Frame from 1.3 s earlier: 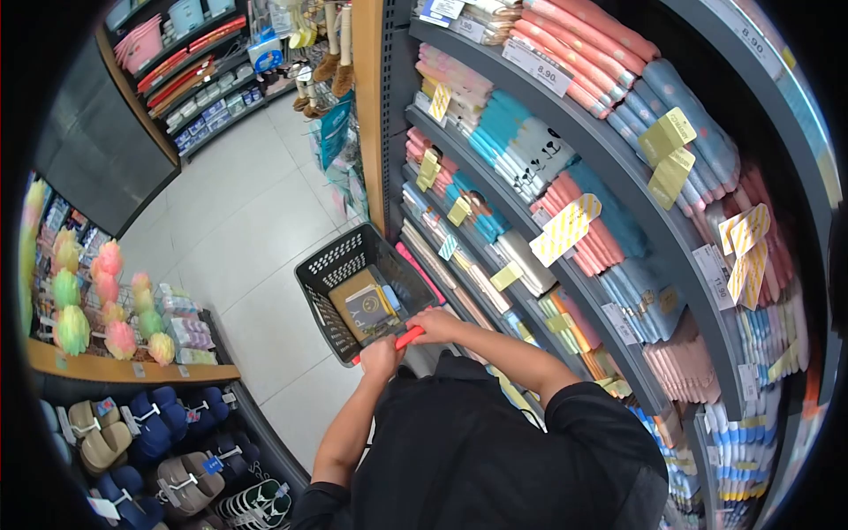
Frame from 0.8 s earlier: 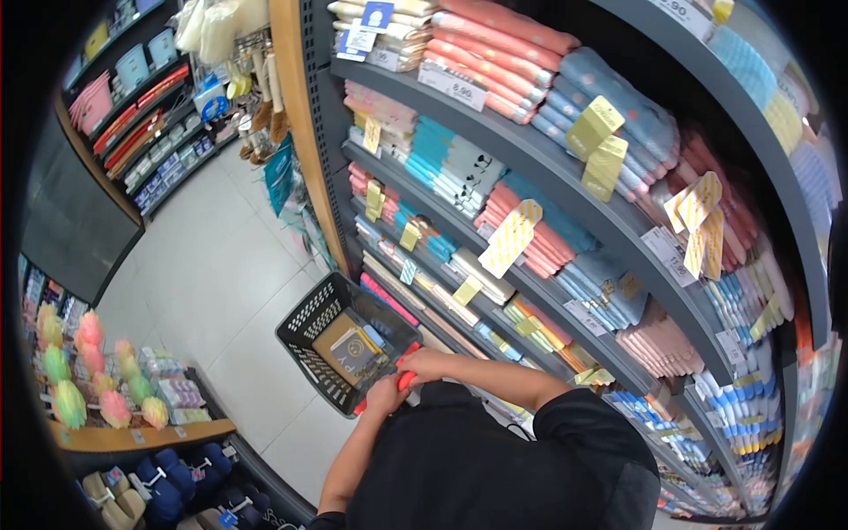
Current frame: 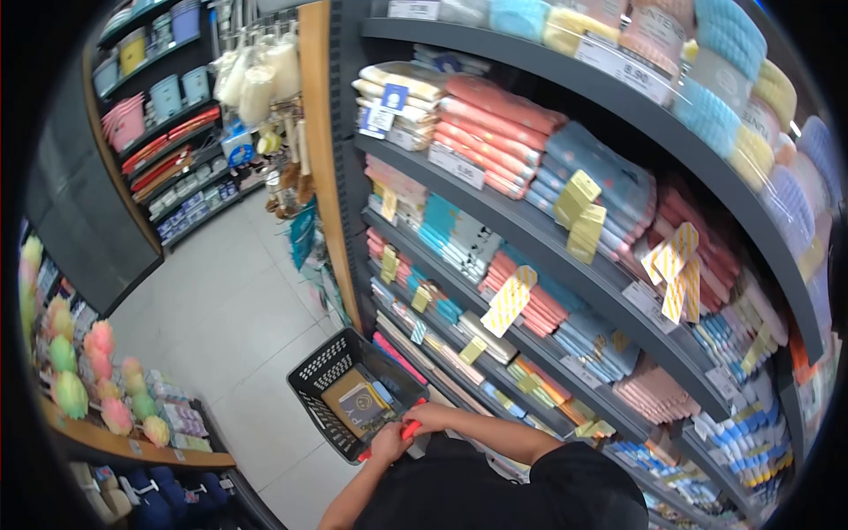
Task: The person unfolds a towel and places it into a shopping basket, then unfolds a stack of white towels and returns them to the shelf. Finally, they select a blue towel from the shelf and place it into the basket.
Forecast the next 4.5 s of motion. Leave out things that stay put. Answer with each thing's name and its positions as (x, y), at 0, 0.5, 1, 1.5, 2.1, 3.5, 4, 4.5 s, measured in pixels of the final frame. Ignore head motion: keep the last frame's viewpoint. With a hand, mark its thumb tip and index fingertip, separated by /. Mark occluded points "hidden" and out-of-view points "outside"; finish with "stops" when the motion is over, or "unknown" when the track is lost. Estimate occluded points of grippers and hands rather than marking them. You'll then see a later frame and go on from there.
left hand: (414, 438)/(406, 429) (414, 444)/(405, 436) (403, 407)/(397, 396) (408, 438)/(401, 434) (504, 272)/(503, 251) (587, 341)/(602, 330) (589, 336)/(600, 326) (592, 329)/(587, 336)
right hand: (415, 437)/(407, 423) (417, 434)/(414, 419) (515, 300)/(513, 281) (528, 296)/(545, 250) (544, 302)/(561, 265) (609, 363)/(620, 329) (622, 365)/(635, 337) (630, 373)/(636, 352)

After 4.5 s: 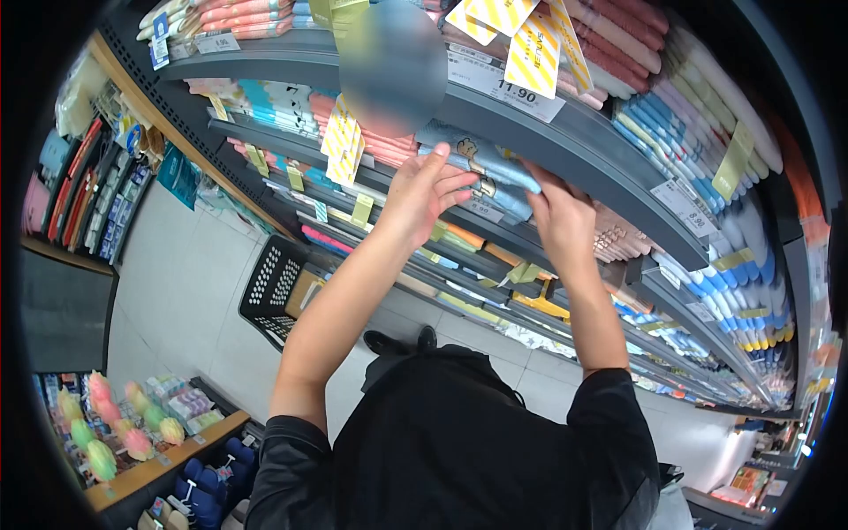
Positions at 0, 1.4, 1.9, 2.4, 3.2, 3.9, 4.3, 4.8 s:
black shopping basket with red handle: (292, 294) (292, 294) (292, 294) (292, 294) (260, 294) (275, 313) (333, 332) (397, 351)
light blue folded towel: (480, 159) (336, 289) (288, 292) (282, 280) (326, 293) stops
left hand: (441, 143)/(450, 156) (318, 308)/(317, 296) (286, 309)/(286, 309) (288, 298)/(284, 304) (316, 318)/(317, 317) (347, 343)/(336, 341) (388, 356)/(376, 357) (441, 371)/(429, 367)
right hand: (530, 196)/(526, 164) (359, 285)/(356, 265) (297, 287)/(297, 280) (293, 270)/(293, 255) (311, 301)/(310, 296) (330, 330)/(344, 324) (381, 355)/(384, 341) (444, 370)/(436, 355)

